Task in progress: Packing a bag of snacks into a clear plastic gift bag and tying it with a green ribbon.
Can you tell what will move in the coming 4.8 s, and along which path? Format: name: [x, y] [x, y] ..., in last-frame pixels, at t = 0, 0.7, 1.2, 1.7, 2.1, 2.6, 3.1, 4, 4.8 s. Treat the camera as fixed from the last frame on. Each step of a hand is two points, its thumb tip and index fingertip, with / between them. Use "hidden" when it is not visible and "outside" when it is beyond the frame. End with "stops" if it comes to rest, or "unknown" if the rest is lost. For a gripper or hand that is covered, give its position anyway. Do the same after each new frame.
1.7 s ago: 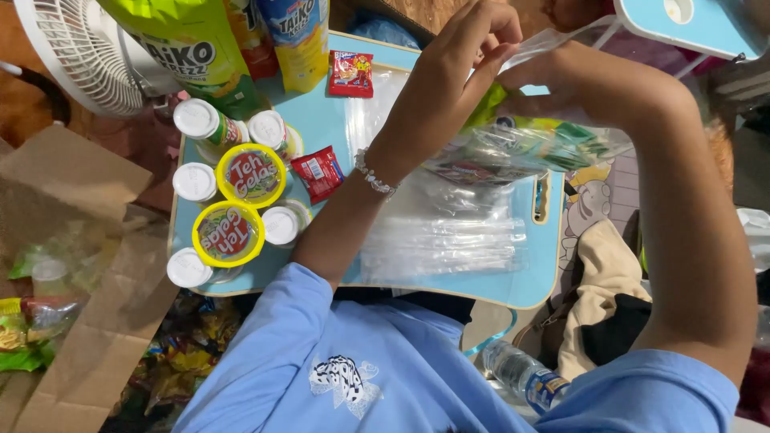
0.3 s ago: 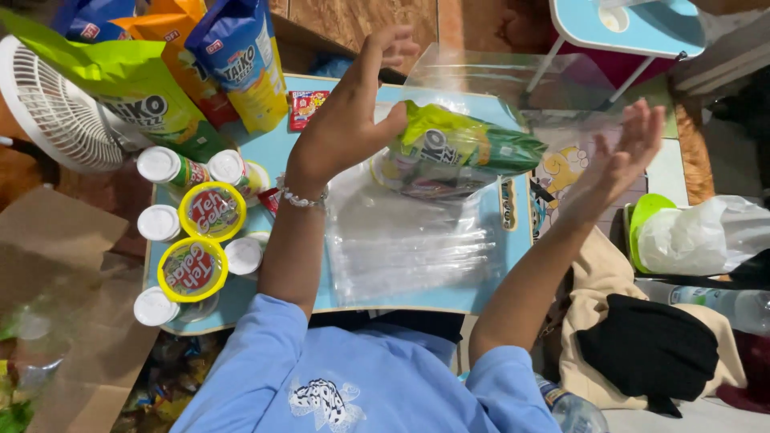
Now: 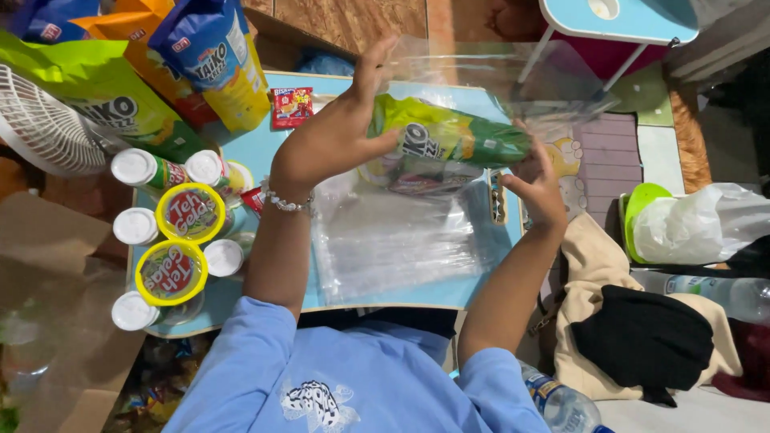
clear plastic gift bag with green Taiko pack and snacks: [455, 130] [441, 134] [436, 134] [432, 135] [418, 128] [402, 124] [404, 123] [410, 116] [427, 122]
left hand: [399, 134]/[393, 40] [396, 148]/[363, 45] [389, 155]/[361, 74] [384, 149]/[362, 89] [370, 137]/[343, 82] [350, 128]/[329, 81] [327, 90]/[323, 77] [328, 89]/[280, 24] [391, 74]/[389, 83]
right hand: [501, 176]/[514, 121] [481, 172]/[493, 131] [481, 168]/[490, 137] [479, 163]/[490, 143] [470, 158]/[480, 133] [456, 158]/[465, 122] [457, 158]/[467, 116] [462, 153]/[481, 104] [465, 154]/[480, 106]

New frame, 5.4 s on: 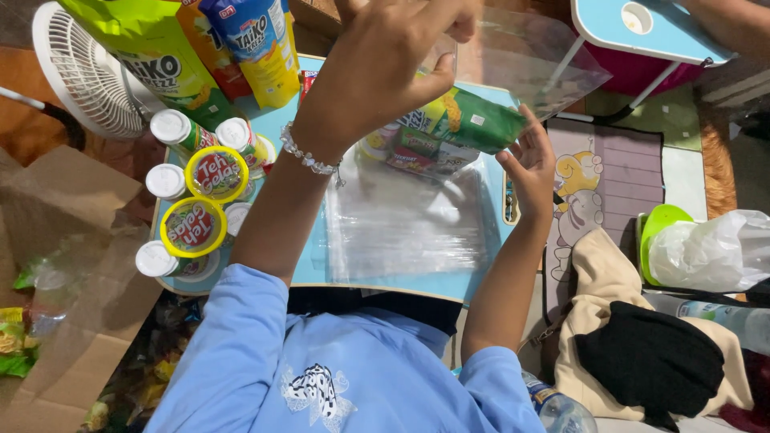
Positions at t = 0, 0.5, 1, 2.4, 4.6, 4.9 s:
clear plastic gift bag with green Taiko pack and snacks: [466, 118] [466, 119] [466, 121] [466, 120] [453, 114] [443, 112]
left hand: [437, 57]/[456, 39] [452, 56]/[460, 48] [455, 50]/[451, 52] [455, 52]/[460, 54] unknown
right hand: [498, 151]/[521, 107] [499, 153]/[518, 109] [496, 154]/[515, 111] [495, 155]/[515, 112] [506, 152]/[520, 110] [523, 140]/[526, 112]

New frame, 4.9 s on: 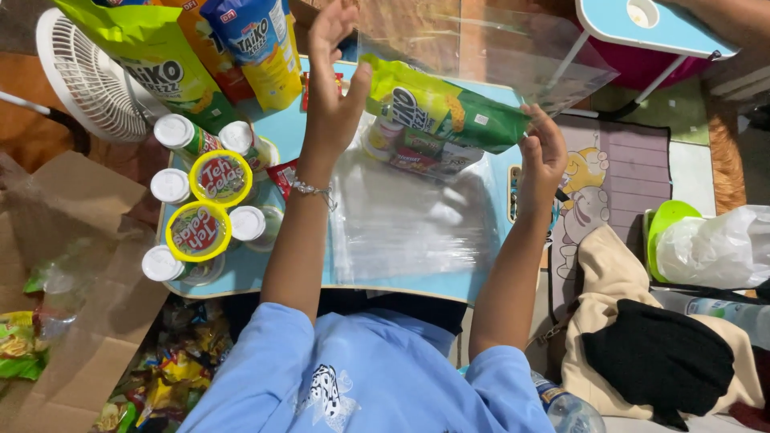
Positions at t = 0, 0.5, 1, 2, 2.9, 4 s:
clear plastic gift bag with green Taiko pack and snacks: [446, 108] [444, 109] [445, 113] [437, 119] stops
left hand: [363, 66]/[342, 12] [377, 56]/[384, 57] [370, 53]/[371, 55] [371, 60]/[372, 61] [363, 66]/[356, 60] [355, 65]/[361, 59]
right hand: [528, 135]/[530, 108] [532, 127]/[539, 113] [542, 120]/[543, 130] [530, 118]/[537, 124] [528, 120]/[534, 127] [543, 123]/[542, 129]

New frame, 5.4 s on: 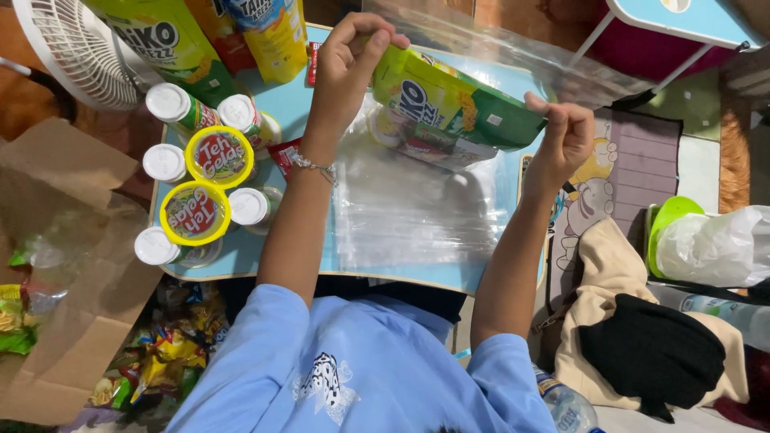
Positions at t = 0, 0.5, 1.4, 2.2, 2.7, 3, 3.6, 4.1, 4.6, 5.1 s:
clear plastic gift bag with green Taiko pack and snacks: [457, 100] [454, 104] [451, 108] [445, 105] [445, 109] [446, 107] [446, 107] [447, 109] [446, 104] [447, 113]
left hand: [385, 36]/[391, 36] [380, 37]/[386, 37] [376, 39]/[374, 27] [356, 45]/[352, 37] [351, 42]/[328, 37] [354, 45]/[353, 38] [356, 50]/[376, 32] [360, 54]/[373, 39] [361, 53]/[357, 22] [376, 59]/[382, 60]
right hand: [561, 108]/[551, 112] [562, 110]/[553, 111] [561, 114]/[558, 111] [562, 121]/[562, 123] [559, 123]/[592, 128] [559, 125]/[576, 131] [554, 125]/[553, 112] [541, 130]/[546, 107] [541, 133]/[543, 117] [542, 128]/[575, 87]

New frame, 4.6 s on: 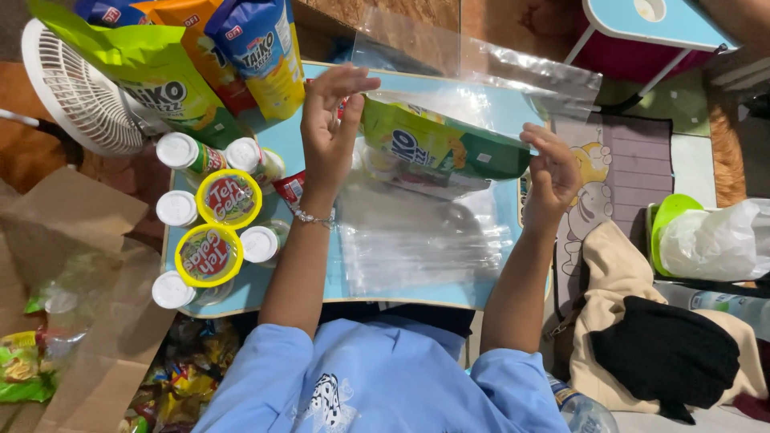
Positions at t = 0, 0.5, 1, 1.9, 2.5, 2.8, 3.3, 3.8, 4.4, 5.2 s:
left hand: [359, 97]/[353, 69] [373, 101]/[379, 100] [373, 100]/[365, 90] [376, 102]/[363, 96] [376, 103]/[363, 96] [375, 103]/[364, 96] [376, 104]/[365, 98] [376, 104]/[365, 98] [374, 104]/[364, 98] [372, 99]/[370, 95]
right hand: [535, 155]/[535, 141] [536, 151]/[563, 109] [534, 152]/[529, 144] [535, 154]/[528, 144] [534, 154]/[527, 144] [534, 154]/[526, 144] [533, 154]/[525, 144] [533, 155]/[526, 145] [533, 154]/[526, 144] [545, 147]/[533, 147]

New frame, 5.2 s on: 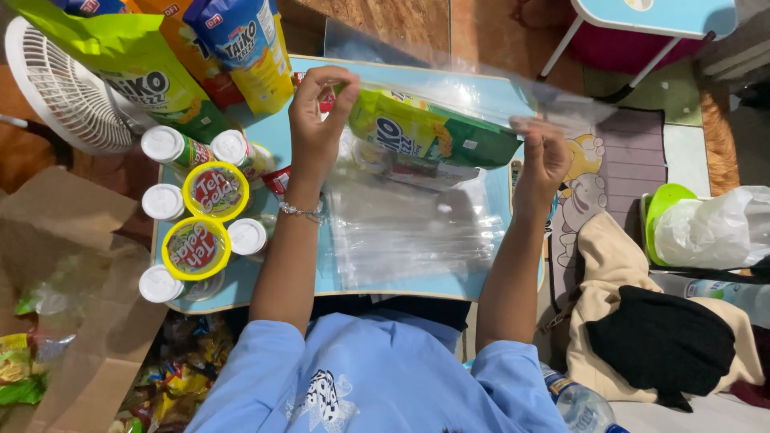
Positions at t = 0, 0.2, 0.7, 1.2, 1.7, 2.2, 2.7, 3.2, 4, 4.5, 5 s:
clear plastic gift bag with green Taiko pack and snacks: [433, 129] [432, 132] [417, 136] [415, 134] [432, 131] stops
left hand: [355, 85]/[353, 82] [354, 87]/[349, 83] [325, 84]/[335, 83] [313, 79]/[305, 86] [339, 83]/[319, 68] [343, 85]/[325, 95] [341, 83]/[325, 87] [341, 83]/[339, 81] [346, 84]/[351, 75] [343, 83]/[357, 77] [341, 89]/[359, 81]
right hand: [531, 132]/[520, 132] [527, 130]/[523, 126] [517, 132]/[533, 128] [526, 132]/[547, 133] [554, 131]/[576, 123] [554, 130]/[574, 126] [558, 128]/[574, 132] [555, 128]/[572, 133] [553, 127]/[544, 126] [553, 130]/[541, 131] [541, 134]/[542, 122]

